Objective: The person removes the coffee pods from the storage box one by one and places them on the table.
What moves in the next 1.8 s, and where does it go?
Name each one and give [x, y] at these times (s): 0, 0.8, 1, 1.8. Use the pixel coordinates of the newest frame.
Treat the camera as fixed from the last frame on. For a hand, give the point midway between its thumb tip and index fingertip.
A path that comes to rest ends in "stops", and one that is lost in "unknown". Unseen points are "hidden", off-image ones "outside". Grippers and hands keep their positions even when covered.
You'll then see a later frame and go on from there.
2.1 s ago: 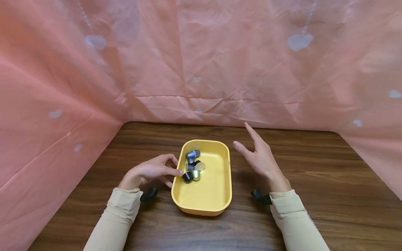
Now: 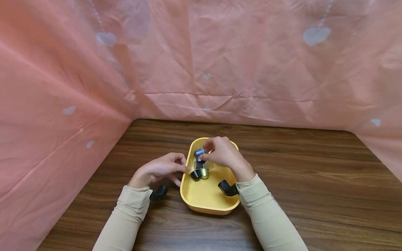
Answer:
right hand: [205, 153] [206, 162] [207, 163] [209, 164]

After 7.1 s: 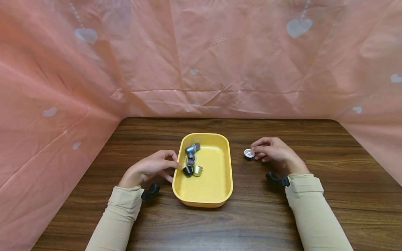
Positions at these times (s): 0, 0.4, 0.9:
right hand: [255, 148] [259, 141] [262, 131]

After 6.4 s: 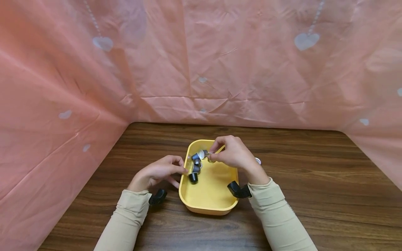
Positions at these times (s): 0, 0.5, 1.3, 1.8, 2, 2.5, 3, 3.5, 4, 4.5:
gold-green coffee pod: [211, 159] [220, 154] [244, 151] [259, 153] [264, 153] [276, 152] [273, 154] [273, 159] [272, 163] [272, 164]
right hand: [214, 156] [223, 152] [248, 149] [262, 151] [267, 151] [278, 149] [276, 155] [276, 159] [276, 164] [278, 166]

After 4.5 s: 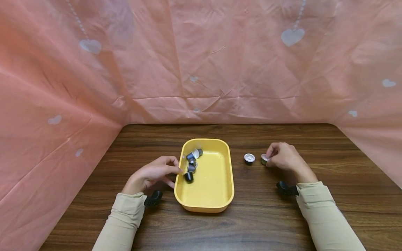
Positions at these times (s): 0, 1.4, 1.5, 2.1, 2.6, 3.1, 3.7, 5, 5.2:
right hand: [271, 162] [263, 140] [262, 140] [242, 137] [212, 138] [202, 143] [199, 149] [202, 154] [202, 154]

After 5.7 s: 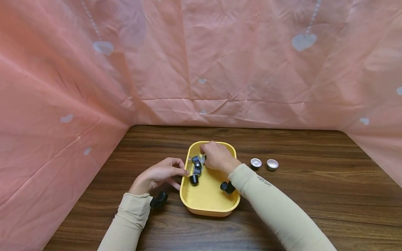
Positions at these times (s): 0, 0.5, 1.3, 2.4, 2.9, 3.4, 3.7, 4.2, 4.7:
dark gray coffee pod with silver lid: [203, 159] [203, 157] [199, 150] [202, 144] [209, 143] [222, 146] [226, 147] [253, 147] [282, 147]
right hand: [209, 158] [208, 156] [202, 151] [204, 145] [210, 144] [224, 147] [228, 148] [254, 147] [284, 147]

